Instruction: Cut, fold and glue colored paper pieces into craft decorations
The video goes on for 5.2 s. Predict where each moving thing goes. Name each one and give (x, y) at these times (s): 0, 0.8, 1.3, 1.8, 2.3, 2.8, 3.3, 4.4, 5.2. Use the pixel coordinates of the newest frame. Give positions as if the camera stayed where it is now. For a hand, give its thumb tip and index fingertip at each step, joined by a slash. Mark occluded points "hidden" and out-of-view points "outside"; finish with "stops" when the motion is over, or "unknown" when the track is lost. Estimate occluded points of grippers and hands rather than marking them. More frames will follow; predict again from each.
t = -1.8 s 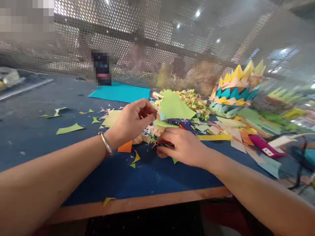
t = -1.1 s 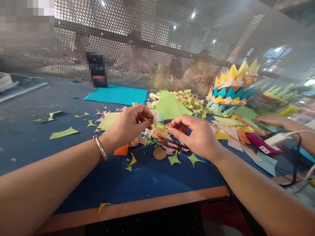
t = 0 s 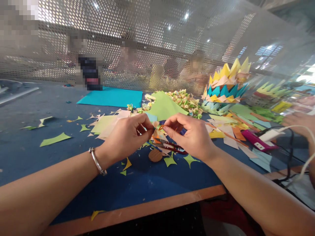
small folded paper flower: (158, 128) (157, 127) (157, 127) (157, 128) (157, 129) (156, 127) (155, 127) (182, 95) hidden
left hand: (153, 132)/(151, 134) (152, 133)/(151, 137) (152, 134)/(151, 137) (152, 134)/(151, 137) (151, 136)/(150, 140) (151, 132)/(150, 136) (150, 129)/(147, 131) (142, 119)/(137, 118) (140, 117)/(138, 117)
right hand: (165, 128)/(167, 131) (164, 129)/(166, 132) (161, 133)/(164, 130) (161, 134)/(162, 132) (162, 134)/(162, 135) (161, 133)/(160, 127) (157, 135)/(161, 135) (183, 97)/(183, 99) (176, 113)/(178, 115)

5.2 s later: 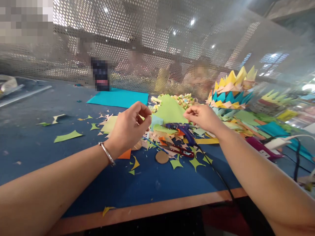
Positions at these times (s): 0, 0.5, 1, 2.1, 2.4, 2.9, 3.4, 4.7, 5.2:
brown cardboard circle template: (137, 145) (137, 145) (137, 145) (138, 143) (153, 140) (164, 141) (170, 143) stops
orange paper rectangle: (125, 153) (125, 153) (125, 153) (125, 153) (143, 144) (152, 147) (133, 155) stops
left hand: (151, 119)/(149, 118) (147, 131)/(150, 131) (145, 132)/(147, 134) (141, 141)/(139, 137) (155, 133)/(152, 133) (158, 133)/(157, 135) (134, 111)/(133, 111) (119, 122)/(115, 123) (115, 123)/(114, 121)
right hand: (184, 116)/(185, 118) (182, 133)/(183, 135) (174, 147)/(177, 147) (173, 141)/(176, 142) (170, 139)/(172, 140) (169, 140)/(170, 141) (176, 141)/(177, 142) stops

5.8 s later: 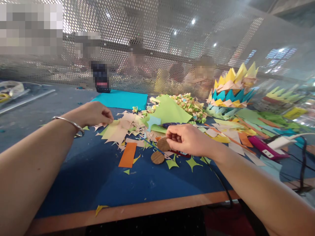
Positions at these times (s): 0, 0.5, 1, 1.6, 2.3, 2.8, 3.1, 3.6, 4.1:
brown cardboard circle template: (164, 144) (164, 144) (164, 144) (164, 144) (162, 135) (158, 132) (157, 134) (156, 138) (155, 138)
pale yellow paper piece: (112, 128) (116, 126) (116, 126) (117, 118) (128, 106) (154, 126) (154, 128) stops
left hand: (111, 122)/(111, 122) (109, 110)/(109, 108) (116, 123)/(114, 120) (113, 117)/(112, 113) (125, 99)/(125, 101) (156, 120)/(156, 122) (159, 126)/(158, 123) (159, 128)/(158, 124) (159, 138)/(156, 122)
right hand: (170, 142)/(172, 144) (170, 142)/(171, 143) (170, 143)/(171, 144) (170, 143)/(171, 144) (168, 135)/(170, 137) (165, 131)/(167, 133) (163, 133)/(166, 135) (162, 137)/(165, 139) (159, 138)/(165, 137)

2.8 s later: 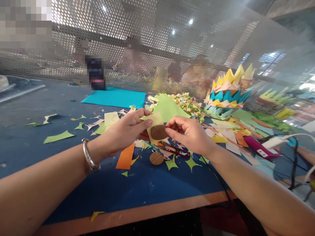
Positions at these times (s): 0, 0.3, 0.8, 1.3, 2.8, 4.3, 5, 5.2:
brown cardboard circle template: (158, 132) (158, 135) (157, 138) (156, 139) (150, 119) (160, 125) (156, 122) (157, 124)
pale yellow paper piece: (155, 126) (154, 128) (154, 130) (154, 130) (148, 109) (158, 115) (154, 111) (155, 114)
dark red thread snips: (175, 151) (175, 151) (175, 151) (175, 151) (170, 144) (175, 136) (170, 123) (169, 124)
left hand: (157, 120)/(157, 122) (159, 126)/(159, 123) (159, 128)/(158, 124) (160, 138)/(156, 122) (156, 119)/(157, 122) (167, 127)/(165, 124) (161, 124)/(162, 120) (162, 125)/(163, 123)
right hand: (165, 132)/(168, 134) (164, 134)/(166, 136) (162, 137)/(165, 139) (160, 139)/(166, 138) (166, 149)/(174, 149) (167, 121)/(167, 128) (169, 118)/(176, 132) (167, 122)/(173, 135)

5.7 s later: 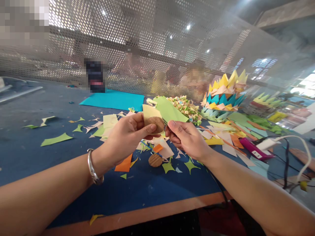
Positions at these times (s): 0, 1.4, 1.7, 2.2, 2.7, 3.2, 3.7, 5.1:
pale yellow paper piece: (153, 115) (157, 115) (157, 115) (156, 116) (157, 116) (159, 115) (160, 116) (161, 119)
left hand: (161, 126)/(161, 123) (161, 127)/(159, 130) (160, 127)/(160, 129) (161, 130)/(161, 128) (160, 129)/(160, 130) (158, 128)/(159, 130) (159, 128)/(158, 131) (161, 129)/(159, 134)

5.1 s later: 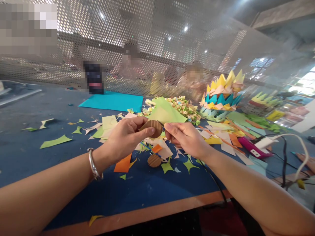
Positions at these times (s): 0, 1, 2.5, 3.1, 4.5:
pale yellow paper piece: (158, 119) (161, 120) (158, 124) (153, 125) (155, 124)
dark red thread snips: (165, 129) (164, 130) (164, 129) (164, 126) (172, 123)
left hand: (158, 129)/(157, 134) (157, 131)/(157, 133) (159, 134)/(157, 141) (160, 135)/(160, 142) (163, 133)/(161, 133)
right hand: (165, 125)/(170, 141) (164, 125)/(169, 141) (165, 127)/(171, 142) (166, 125)/(169, 139) (162, 130)/(168, 134)

